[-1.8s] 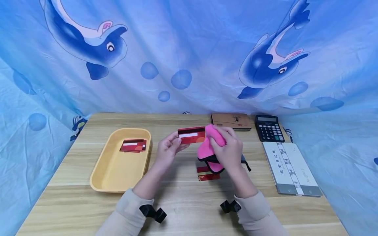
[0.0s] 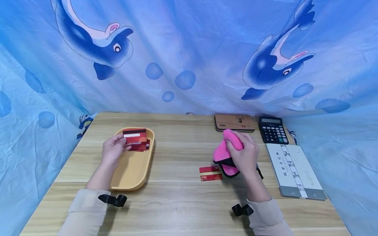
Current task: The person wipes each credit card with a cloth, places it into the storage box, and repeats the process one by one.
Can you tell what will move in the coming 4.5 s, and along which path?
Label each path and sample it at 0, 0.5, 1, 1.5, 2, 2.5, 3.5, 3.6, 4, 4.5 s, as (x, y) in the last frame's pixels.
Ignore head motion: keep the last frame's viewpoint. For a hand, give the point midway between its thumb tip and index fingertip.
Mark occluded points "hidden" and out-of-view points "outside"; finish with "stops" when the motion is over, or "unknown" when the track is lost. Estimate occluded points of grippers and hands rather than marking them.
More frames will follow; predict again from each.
pink cleaning cloth: (226, 153) (226, 153) (226, 153) (227, 154) (228, 155) (231, 156) (242, 170) (242, 171) (243, 174) (242, 175)
red credit card: (135, 136) (136, 142) (137, 145) (137, 148) stops
left hand: (120, 137) (122, 142) (122, 141) (126, 133) (156, 132) (188, 147) (201, 169) (201, 170) (203, 174) (197, 168)
right hand: (227, 136) (227, 136) (227, 136) (227, 137) (230, 138) (233, 140) (247, 153) (248, 154) (250, 157) (248, 158)

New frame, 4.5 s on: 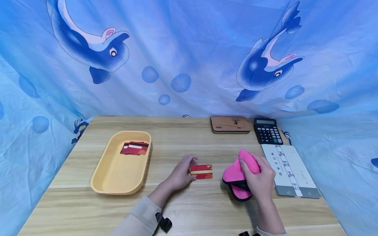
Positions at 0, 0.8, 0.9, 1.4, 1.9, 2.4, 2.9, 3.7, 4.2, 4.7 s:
pink cleaning cloth: (238, 174) (219, 162) (214, 157) (201, 157) (207, 149) (204, 153) (219, 151) (222, 150) (210, 150) (200, 149)
red credit card: (201, 172) (199, 142) (203, 142) (208, 138) (202, 141) (199, 142) (197, 135) (190, 132) (199, 135) (205, 135)
left hand: (193, 169) (190, 145) (195, 144) (197, 143) (196, 142) (193, 141) (184, 133) (179, 132) (189, 136) (194, 141)
right hand: (243, 157) (219, 144) (213, 141) (196, 142) (205, 137) (204, 138) (221, 134) (225, 133) (210, 134) (196, 138)

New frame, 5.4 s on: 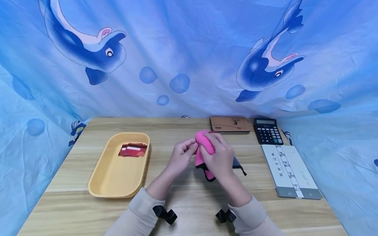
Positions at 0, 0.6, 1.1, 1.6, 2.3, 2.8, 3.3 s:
pink cleaning cloth: (204, 150) (211, 151) (219, 152) (223, 152) (225, 153) (227, 153) (229, 154)
red credit card: (201, 139) (198, 141) (173, 131) (144, 130) (131, 141) (132, 148) (134, 149)
left hand: (196, 143) (187, 142) (161, 133) (130, 133) (116, 144) (117, 147) (117, 142)
right hand: (199, 139) (211, 136) (219, 135) (224, 135) (228, 136) (229, 137) (231, 137)

